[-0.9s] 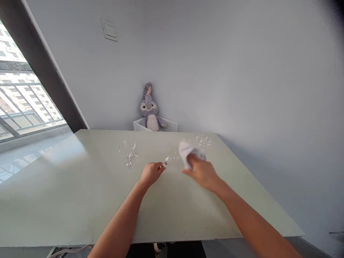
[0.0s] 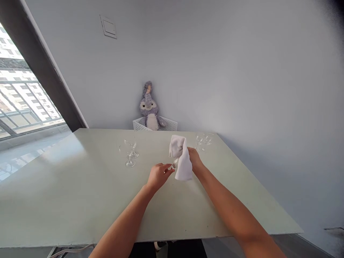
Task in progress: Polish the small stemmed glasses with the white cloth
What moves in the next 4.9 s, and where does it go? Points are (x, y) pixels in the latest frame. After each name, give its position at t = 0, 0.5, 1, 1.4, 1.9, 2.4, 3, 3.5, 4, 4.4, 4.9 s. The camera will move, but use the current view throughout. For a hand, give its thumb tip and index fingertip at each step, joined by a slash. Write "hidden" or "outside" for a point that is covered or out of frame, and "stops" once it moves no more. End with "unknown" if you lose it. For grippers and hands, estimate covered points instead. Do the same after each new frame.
white cloth: (181, 156) (169, 159) (169, 175) (170, 178) (161, 198) (163, 201) (163, 201) (163, 201) (160, 200) (174, 175) (157, 167)
small stemmed glass: (177, 157) (168, 154) (159, 159) (154, 157) (154, 154) (187, 157) (211, 148) stops
small stemmed glass: (128, 155) (128, 155) (128, 155) (128, 155) (128, 155) (128, 155) (128, 155) (128, 155) (128, 154) (146, 153) (149, 157)
left hand: (173, 170)/(173, 170) (168, 166)/(169, 155) (166, 159)/(163, 154) (159, 156)/(155, 150) (161, 158)/(151, 148) (175, 171)/(170, 153) (170, 169)/(172, 157) (128, 160)/(129, 160) (121, 154)/(127, 153) (143, 151)/(146, 152) (152, 156)/(152, 151)
right hand: (183, 148)/(188, 154) (169, 162)/(165, 159) (165, 167)/(164, 168) (168, 162)/(167, 168) (161, 180)/(166, 181) (177, 159)/(175, 159) (206, 153)/(206, 154) (203, 163)/(203, 166) (150, 175)/(156, 178) (178, 162)/(181, 162) (165, 164)/(163, 154)

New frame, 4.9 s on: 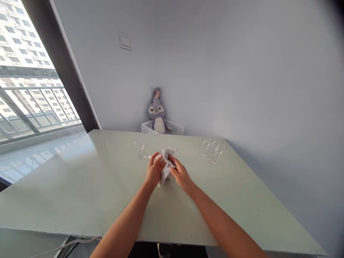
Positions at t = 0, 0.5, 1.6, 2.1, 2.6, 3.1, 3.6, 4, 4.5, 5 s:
white cloth: (166, 167) (173, 174) (171, 180) (173, 176) (181, 175) (196, 160) (184, 174) (170, 167) (172, 170) (170, 170)
small stemmed glass: (156, 158) (160, 163) (164, 163) (163, 161) (172, 167) (174, 167) (178, 173) (170, 161) (164, 161) (158, 161)
left hand: (159, 157)/(159, 153) (169, 167)/(171, 157) (172, 169)/(173, 157) (172, 168)/(172, 156) (174, 170)/(177, 162) (168, 173)/(168, 174) (172, 176)/(172, 169) (165, 171)/(162, 160) (167, 169)/(167, 159) (164, 164)/(160, 160)
right hand: (172, 166)/(170, 157) (175, 167)/(170, 164) (174, 174)/(171, 169) (177, 172)/(174, 167) (183, 173)/(181, 170) (194, 164)/(190, 160) (175, 159)/(174, 166) (177, 159)/(166, 160) (167, 165)/(167, 162) (170, 169)/(168, 166)

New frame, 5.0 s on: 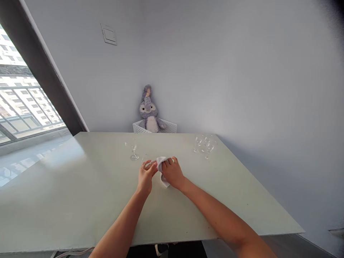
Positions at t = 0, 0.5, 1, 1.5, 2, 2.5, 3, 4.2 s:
white cloth: (163, 170) (167, 178) (163, 181) (163, 199) (163, 199) (163, 199) (163, 199) (164, 174)
small stemmed glass: (150, 162) (155, 165) (149, 159) (181, 157) (200, 148) stops
small stemmed glass: (132, 150) (132, 150) (132, 150) (132, 150) (132, 150) (132, 150) (133, 150) (147, 160)
left hand: (156, 164)/(153, 160) (160, 170)/(162, 162) (154, 163)/(148, 155) (170, 174)/(164, 157) (157, 165)/(156, 161) (131, 159)/(131, 158) (127, 147)/(133, 146) (157, 164)/(156, 154)
right hand: (163, 168)/(161, 166) (169, 172)/(167, 173) (162, 173)/(160, 178) (178, 164)/(177, 166) (197, 155)/(197, 158) (198, 159)/(203, 156) (162, 172)/(167, 181) (172, 159)/(170, 158)

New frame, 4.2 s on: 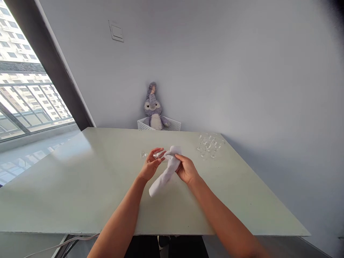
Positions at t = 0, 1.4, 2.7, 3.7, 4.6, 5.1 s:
white cloth: (168, 169) (170, 172) (177, 173) (179, 165) (175, 167) (183, 206)
small stemmed glass: (152, 155) (159, 161) (169, 166) (181, 172) (169, 162) (172, 176)
left hand: (161, 159)/(160, 150) (165, 161)/(168, 153) (171, 168)/(171, 160) (171, 175)/(172, 173) (173, 169)/(169, 157) (169, 191)/(180, 171)
right hand: (175, 155)/(173, 155) (172, 179)/(166, 173) (180, 170)/(176, 168) (177, 160)/(181, 168) (173, 170)/(172, 168) (185, 194)/(182, 191)

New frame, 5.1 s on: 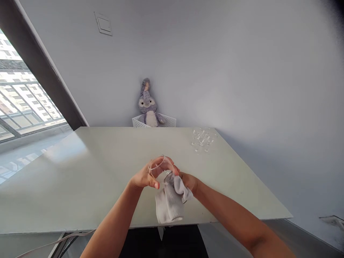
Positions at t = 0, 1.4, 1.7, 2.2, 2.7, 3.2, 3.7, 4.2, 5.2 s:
white cloth: (172, 199) (162, 174) (162, 174) (162, 174) (161, 174) (181, 183) (179, 176) (174, 156) (128, 189)
small stemmed glass: (160, 171) (149, 155) (180, 161) (208, 148) stops
left hand: (159, 185)/(171, 166) (159, 158)/(149, 149) (176, 172)/(170, 153) (151, 169)/(150, 162) (159, 185)/(156, 183) (170, 194)/(182, 193) (160, 181)/(160, 169) (135, 201)/(131, 213) (129, 214)/(131, 217)
right hand: (176, 187)/(174, 185) (170, 167)/(169, 160) (179, 162)/(176, 162) (205, 154)/(205, 159) (207, 159)/(210, 164) (182, 180)/(181, 186) (182, 160)/(180, 159) (166, 163)/(170, 153) (126, 213)/(120, 194)

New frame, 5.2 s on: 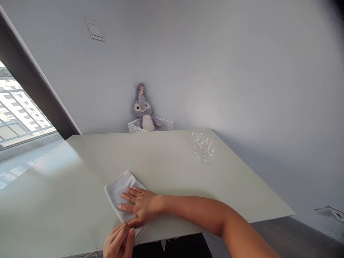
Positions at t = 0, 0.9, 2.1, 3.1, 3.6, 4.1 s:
white cloth: (127, 200) (201, 201) stops
small stemmed glass: (197, 145) (197, 145) (195, 146) (125, 168) (126, 167) (129, 163)
small stemmed glass: (207, 153) (209, 153) (169, 158) (129, 155) stops
small stemmed glass: (193, 140) (193, 140) (193, 140) (180, 143) (174, 144) (145, 153)
left hand: (131, 230)/(134, 234) (181, 212)/(183, 200) (171, 165)/(166, 157) (131, 174)/(130, 172) (131, 173)/(131, 171) (131, 172)/(131, 168)
right hand: (128, 229)/(119, 208) (209, 157)/(209, 155) (193, 151)/(196, 146) unknown

